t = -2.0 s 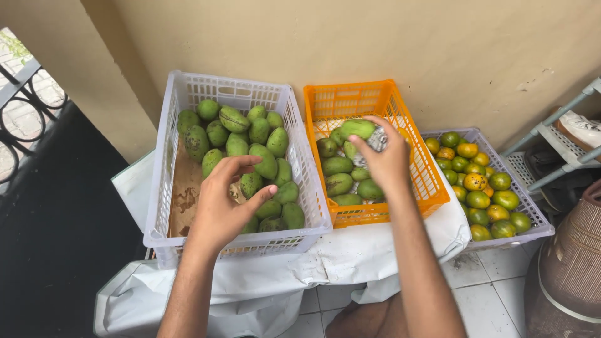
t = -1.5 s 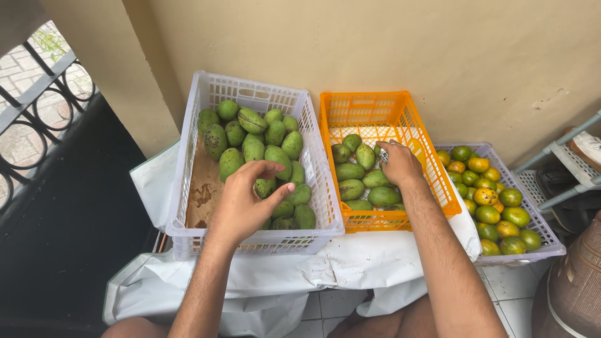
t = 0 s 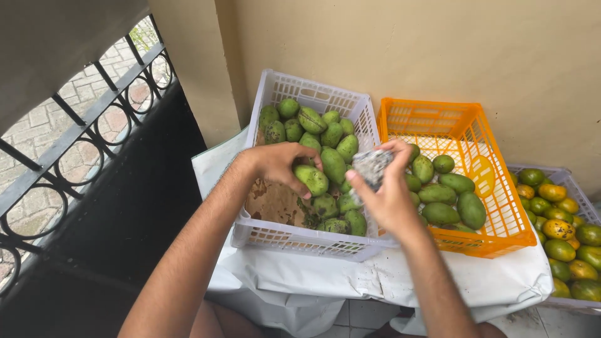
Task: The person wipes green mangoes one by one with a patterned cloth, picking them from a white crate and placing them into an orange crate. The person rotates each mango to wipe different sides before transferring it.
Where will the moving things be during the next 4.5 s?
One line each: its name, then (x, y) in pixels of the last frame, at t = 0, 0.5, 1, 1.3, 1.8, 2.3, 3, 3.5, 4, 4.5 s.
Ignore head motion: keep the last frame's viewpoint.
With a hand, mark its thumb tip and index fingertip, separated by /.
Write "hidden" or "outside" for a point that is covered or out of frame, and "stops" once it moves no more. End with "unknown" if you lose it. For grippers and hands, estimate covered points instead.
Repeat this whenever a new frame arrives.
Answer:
black-and-white checked cloth: (370, 169) (340, 199) (347, 199) (349, 198) (345, 197) (350, 188) (355, 180) (363, 159) (358, 153) (346, 155)
green mango with dark spots: (311, 179) (314, 173) (320, 175) (325, 174) (322, 173) (316, 154) (313, 154) (314, 155) (315, 158) (313, 166)
left hand: (310, 200)/(318, 169) (306, 194)/(326, 158) (310, 198)/(330, 146) (313, 208)/(328, 164) (316, 195)/(333, 164) (313, 152)/(323, 139) (319, 155)/(324, 137) (318, 155)/(324, 138) (320, 159)/(326, 141) (320, 172)/(326, 152)
right hand: (350, 173)/(382, 148) (327, 175)/(330, 168) (324, 192)/(332, 166) (326, 190)/(336, 164) (322, 196)/(336, 164) (345, 194)/(351, 172) (353, 185)/(372, 151) (359, 170)/(348, 149) (352, 166)/(350, 136) (345, 169)/(337, 146)

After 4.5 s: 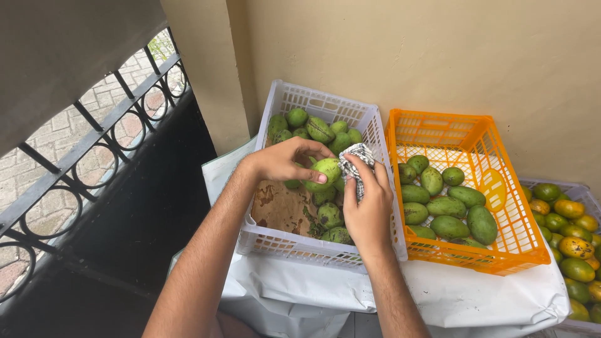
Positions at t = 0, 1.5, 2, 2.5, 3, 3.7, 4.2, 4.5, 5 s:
black-and-white checked cloth: (356, 164) (348, 175) (356, 165) (344, 168) (341, 167) (346, 172) (351, 171) (349, 179) (361, 175)
left hand: (329, 180)/(336, 160) (325, 191)/(322, 161) (325, 198)/(327, 169) (320, 201)/(322, 161) (327, 193)/(327, 160) (321, 188)/(324, 159) (314, 192)/(323, 160) (316, 193)/(326, 160) (327, 183)/(340, 151)
right hand: (354, 178)/(347, 155) (350, 186)/(344, 165) (360, 181)/(349, 152) (352, 186)/(336, 155) (344, 183)/(335, 157) (344, 177)/(353, 162) (353, 174)/(358, 157) (350, 176)/(358, 160) (360, 176)/(365, 151)

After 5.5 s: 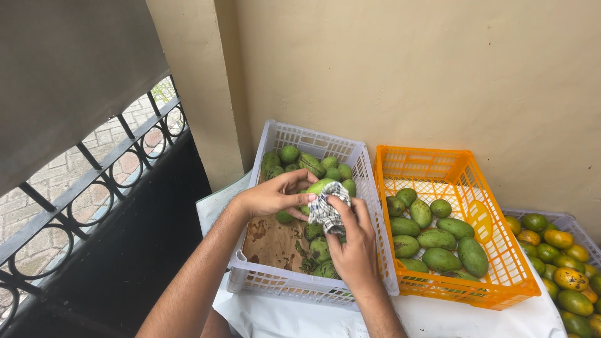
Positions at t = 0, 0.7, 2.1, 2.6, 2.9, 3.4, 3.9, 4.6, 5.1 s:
black-and-white checked cloth: (330, 207) (333, 205) (332, 221) (330, 220) (329, 226) (344, 214) (348, 220) (352, 218) (343, 220)
green mango with dark spots: (320, 195) (312, 212) (312, 212) (315, 208) (315, 209) (314, 208) (315, 212) stops
left hand: (314, 198)/(319, 191) (317, 207)/(319, 207) (320, 205)/(318, 207) (319, 203)/(316, 204) (319, 204)/(317, 206) (314, 223)/(324, 194) (318, 222)/(324, 197) stops
right hand: (332, 230)/(329, 198) (342, 229)/(324, 199) (329, 230)/(323, 206) (328, 231)/(322, 209) (328, 230)/(321, 206) (336, 221)/(345, 196) (357, 222)/(338, 216) (349, 228)/(356, 202) (355, 230)/(337, 226)

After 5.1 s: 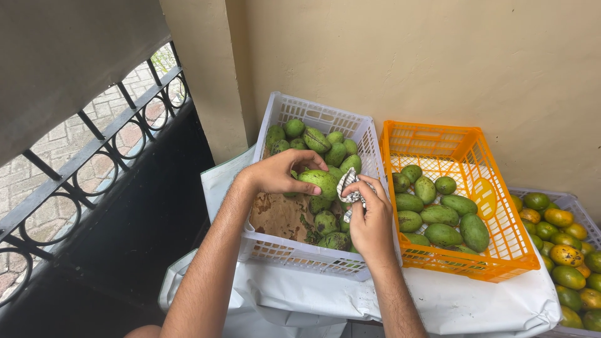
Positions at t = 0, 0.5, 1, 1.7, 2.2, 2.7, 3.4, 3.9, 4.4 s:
black-and-white checked cloth: (350, 192) (354, 195) (355, 193) (352, 198) (342, 195) (341, 190) (338, 189) (324, 189) (330, 185)
green mango with dark spots: (319, 184) (318, 185) (318, 185) (317, 191) (315, 175) (314, 172) (315, 171) (317, 174) (313, 179)
left hand: (323, 193)/(326, 170) (324, 194)/(327, 170) (323, 195)/(327, 172) (317, 206)/(321, 173) (321, 189)/(328, 170) (320, 168)/(323, 158) (318, 162)/(329, 153) (323, 166)/(331, 166) (325, 164)/(330, 165)
right hand: (362, 202)/(344, 198) (346, 197)/(363, 182) (364, 205)/(335, 195) (346, 201)/(357, 185) (342, 206)/(339, 185) (347, 200)/(344, 187) (344, 196)/(328, 176) (317, 199)/(309, 187) (325, 196)/(314, 181)

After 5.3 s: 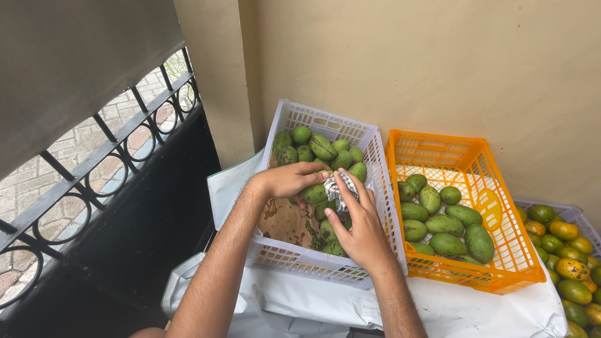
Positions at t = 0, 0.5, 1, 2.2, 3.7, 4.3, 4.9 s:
right hand: (328, 208)/(333, 169) (329, 207)/(328, 174) (329, 208)/(336, 170) (337, 207)/(337, 179) (338, 216)/(325, 196) (341, 217)/(324, 193) (342, 219)/(327, 193)

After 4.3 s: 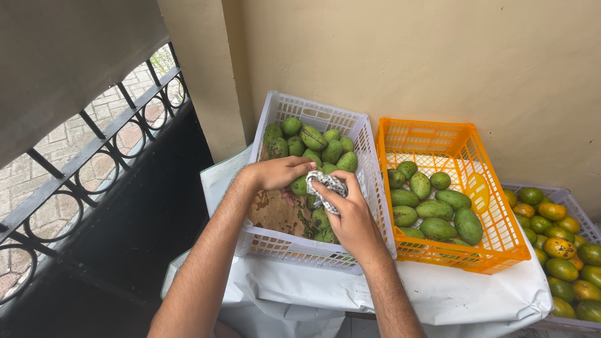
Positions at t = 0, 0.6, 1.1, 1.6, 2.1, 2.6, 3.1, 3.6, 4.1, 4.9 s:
black-and-white checked cloth: (325, 189) (327, 189) (333, 192) (335, 186) (328, 197) (324, 190) (332, 192) (342, 188) (346, 193) (343, 197)
green mango with dark spots: (303, 182) (304, 180) (310, 172) (310, 174) (311, 178) (311, 178) (316, 178) (315, 183) (315, 185) (312, 176)
left hand: (313, 164)/(316, 164) (312, 164)/(314, 164) (315, 154)/(318, 156) (314, 156)/(318, 159) (317, 162)/(319, 160) (322, 166)/(325, 164) (322, 170)/(331, 165) (325, 192)/(328, 179) (316, 204)/(326, 173) (314, 198)/(325, 162)
right hand: (330, 206)/(312, 183) (332, 207)/(316, 183) (335, 206)/(324, 193) (339, 199)/(326, 165) (332, 209)/(318, 199) (326, 206)/(311, 186) (332, 205)/(320, 181) (341, 197)/(334, 177) (347, 193)/(344, 179) (334, 201)/(332, 182)

